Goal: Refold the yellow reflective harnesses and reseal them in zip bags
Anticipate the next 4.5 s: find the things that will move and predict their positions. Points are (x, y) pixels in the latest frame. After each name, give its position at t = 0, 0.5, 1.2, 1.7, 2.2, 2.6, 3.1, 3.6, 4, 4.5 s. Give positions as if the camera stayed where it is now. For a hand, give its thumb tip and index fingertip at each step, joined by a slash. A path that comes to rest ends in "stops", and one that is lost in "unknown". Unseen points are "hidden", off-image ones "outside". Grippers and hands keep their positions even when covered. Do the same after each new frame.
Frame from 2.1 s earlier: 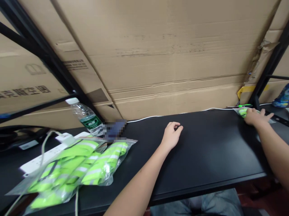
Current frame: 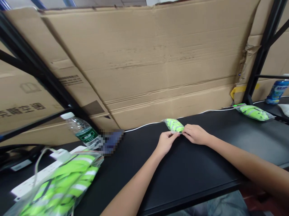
yellow reflective harness in zip bag: (174, 126) (176, 128) (178, 130) (180, 133) (177, 137) (180, 138) (183, 137) (182, 135) (181, 132) (182, 132)
left hand: (179, 132)/(180, 135) (181, 134)/(182, 136) (181, 141)/(179, 145) (181, 140)/(176, 140) (177, 141)/(176, 130) (175, 138)/(178, 132) (181, 138)/(181, 134) (182, 138)/(175, 126) (181, 138)/(174, 132) (184, 139)/(178, 127)
right hand: (184, 134)/(184, 137) (183, 131)/(186, 134) (189, 125)/(187, 125) (189, 133)/(186, 134) (186, 144)/(179, 137) (187, 140)/(181, 138) (185, 137)/(188, 135) (185, 138)/(185, 131) (184, 137)/(186, 126) (185, 138)/(188, 124)

